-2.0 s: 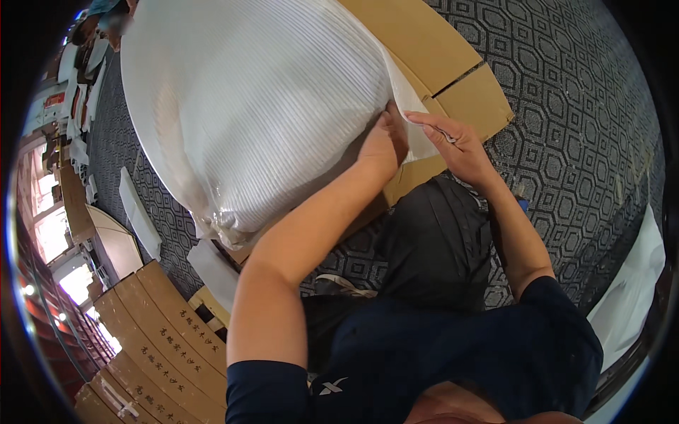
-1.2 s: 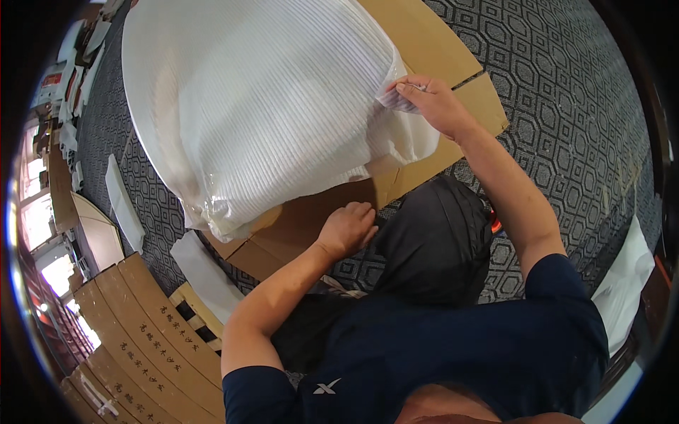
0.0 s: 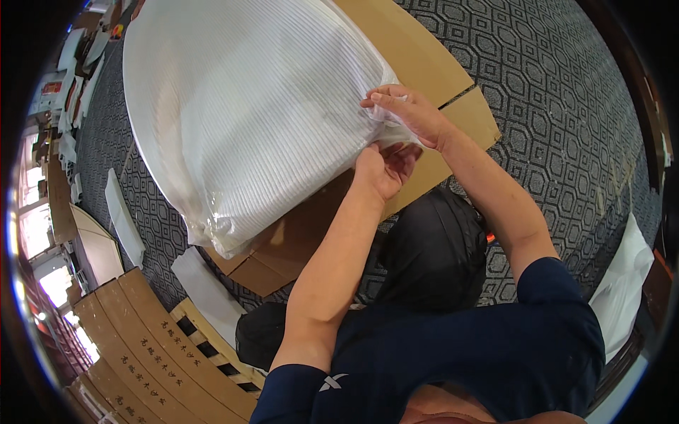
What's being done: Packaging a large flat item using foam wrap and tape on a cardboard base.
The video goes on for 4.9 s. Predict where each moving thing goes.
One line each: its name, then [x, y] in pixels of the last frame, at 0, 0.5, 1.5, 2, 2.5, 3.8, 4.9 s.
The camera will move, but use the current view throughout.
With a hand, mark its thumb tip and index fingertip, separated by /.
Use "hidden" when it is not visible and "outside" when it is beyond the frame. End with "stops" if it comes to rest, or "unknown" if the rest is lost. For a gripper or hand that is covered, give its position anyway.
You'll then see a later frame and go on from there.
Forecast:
white foam wrap sheet: [255, 114] [260, 115] [241, 107] [238, 106] [235, 103] [235, 99] [239, 97]
left hand: [403, 145]/[422, 154] [372, 173]/[365, 158] [408, 159]/[401, 135] [402, 139]/[396, 139] [399, 137]/[396, 142] [391, 123]/[389, 121] [391, 126]/[388, 121]
right hand: [378, 101]/[368, 103] [383, 107]/[369, 102] [388, 105]/[377, 99] [384, 91]/[372, 89] [390, 116]/[380, 93] [403, 149]/[397, 138] [397, 114]/[392, 109]

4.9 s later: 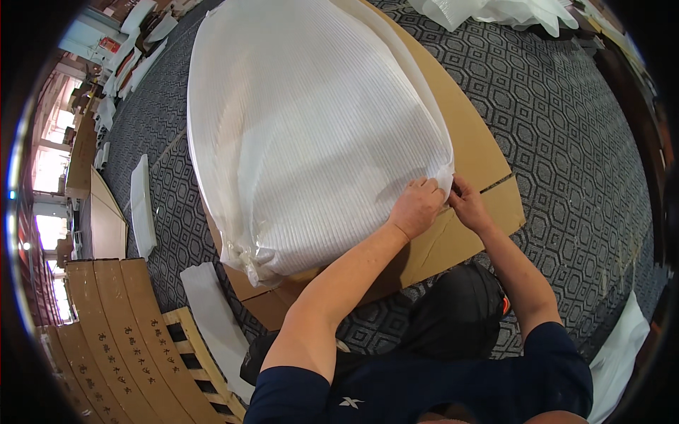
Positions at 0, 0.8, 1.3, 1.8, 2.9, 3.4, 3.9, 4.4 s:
left hand: [439, 201]/[438, 197] [440, 200]/[444, 172] [440, 198]/[437, 177] [442, 197]/[440, 179] [439, 195]/[435, 184] stops
right hand: [446, 191]/[442, 186] [443, 185]/[438, 177] [398, 116]/[406, 89] [397, 124]/[421, 116] [447, 155]/[450, 147] [450, 169]/[445, 161] [481, 180]/[480, 162] [447, 200]/[448, 184]

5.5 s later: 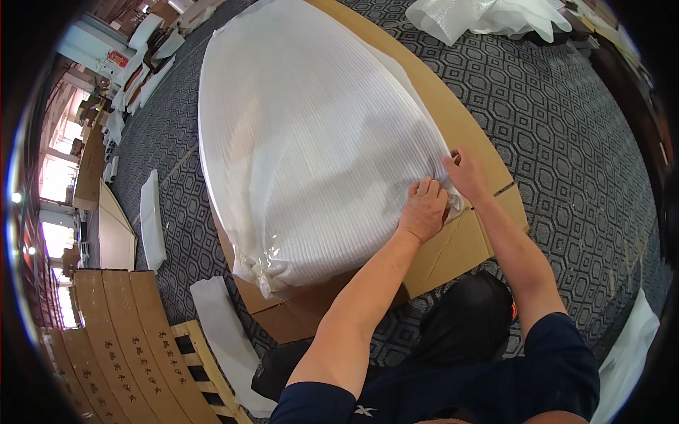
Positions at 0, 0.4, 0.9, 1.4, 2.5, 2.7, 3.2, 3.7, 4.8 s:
white foam wrap sheet: [316, 146] [314, 146] [312, 146] [323, 156] [312, 143] [310, 143] [312, 151] [319, 157] [323, 166]
blue and orange tape dispenser with yellow tape: [515, 311] [515, 311] [515, 311] [515, 311] [505, 155] [474, 132] [458, 162] [474, 226] [438, 247]
left hand: [443, 205]/[440, 196] [442, 202]/[440, 189] [445, 202]/[444, 188] [444, 209]/[440, 195] [449, 203]/[443, 188] [446, 204]/[441, 189] [445, 200]/[441, 185] [445, 204]/[440, 192] [413, 228]/[411, 193]
right hand: [449, 160]/[452, 158] [446, 169]/[448, 167] [452, 180]/[448, 174] [545, 272]/[550, 269] [522, 152]/[517, 146] [489, 121]/[483, 118] [479, 139]/[475, 142] [501, 228]/[494, 205] [446, 258]/[452, 222]

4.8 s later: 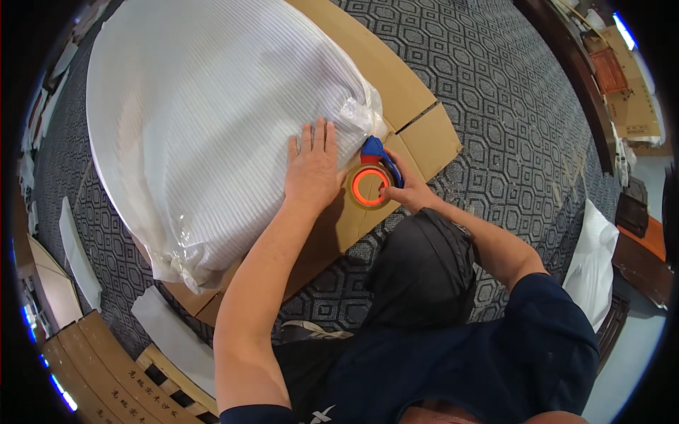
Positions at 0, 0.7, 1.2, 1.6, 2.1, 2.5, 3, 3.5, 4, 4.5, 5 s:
white foam wrap sheet: [217, 122] [217, 122] [218, 124] [216, 118] [219, 115] [226, 121] [217, 114] [210, 108] [207, 99] [208, 105] [208, 105]
blue and orange tape dispenser with yellow tape: [372, 178] [363, 196] [365, 193] [366, 208] [377, 198] [392, 184] [392, 178] [386, 177] [386, 179] [374, 216] [349, 246]
left hand: [335, 168]/[325, 128] [328, 171]/[323, 138] [323, 167]/[322, 138] [393, 173]/[392, 142] [382, 178]/[369, 157] [384, 180]/[364, 162] [382, 179]/[369, 155] [373, 185]/[362, 158] [365, 184]/[355, 160] [344, 220]/[327, 204] [316, 297]/[309, 301]
right hand: [382, 193]/[378, 153] [379, 203]/[362, 165] [380, 199]/[361, 162] [379, 202]/[364, 179] [391, 200]/[373, 167] [403, 181]/[375, 158] [405, 170]/[376, 157] [402, 172]/[378, 162] [387, 170]/[371, 166] [373, 209]/[360, 206] [362, 229]/[333, 228]

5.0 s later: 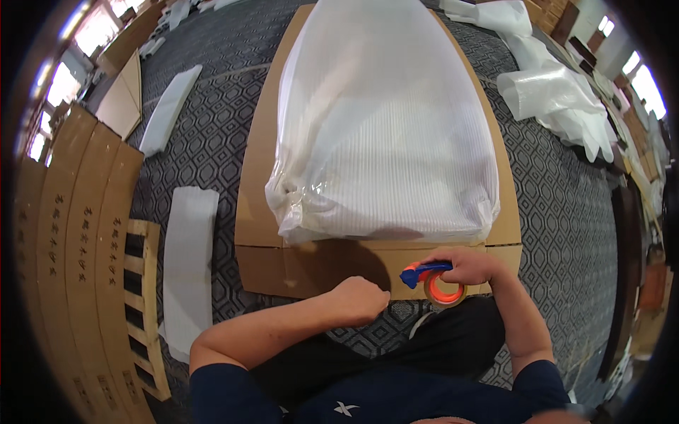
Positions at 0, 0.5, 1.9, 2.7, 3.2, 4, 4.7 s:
blue and orange tape dispenser with yellow tape: [438, 282] [408, 265] [405, 357] [593, 353] [614, 298] [599, 105] [486, 25]
left hand: [375, 306]/[363, 306] [348, 283]/[341, 284] [331, 363]/[332, 355] [402, 364]/[376, 349] [464, 308]/[440, 303] [512, 129]/[503, 134] [422, 56]/[409, 62]
right hand: [448, 279]/[427, 268] [418, 267]/[405, 242] [413, 361]/[412, 340] [602, 350]/[592, 349] [619, 286]/[611, 288] [603, 106]/[597, 111] [489, 22]/[484, 27]

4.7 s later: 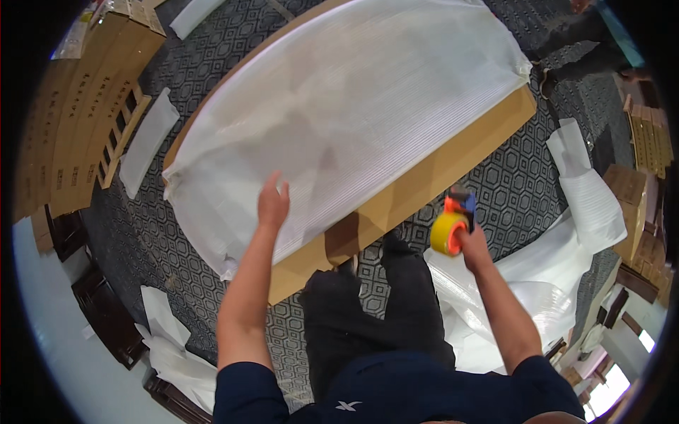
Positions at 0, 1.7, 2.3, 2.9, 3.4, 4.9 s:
white foam wrap sheet: [339, 122] [315, 129] [313, 131] [321, 122] [325, 129] [313, 169]
blue and orange tape dispenser with yellow tape: [453, 225] [397, 73] [292, 43] [294, 54] [306, 65] [348, 125]
left hand: [284, 184]/[277, 174] [274, 55]/[267, 58] [274, 56]/[267, 57] [268, 68]/[263, 60] [270, 66]/[262, 55] [378, 197]/[383, 186]
right hand: [456, 230]/[453, 222] [401, 85]/[395, 82] [274, 28]/[279, 26] [295, 51]/[300, 47] [305, 64]/[306, 62] [347, 130]/[344, 120]

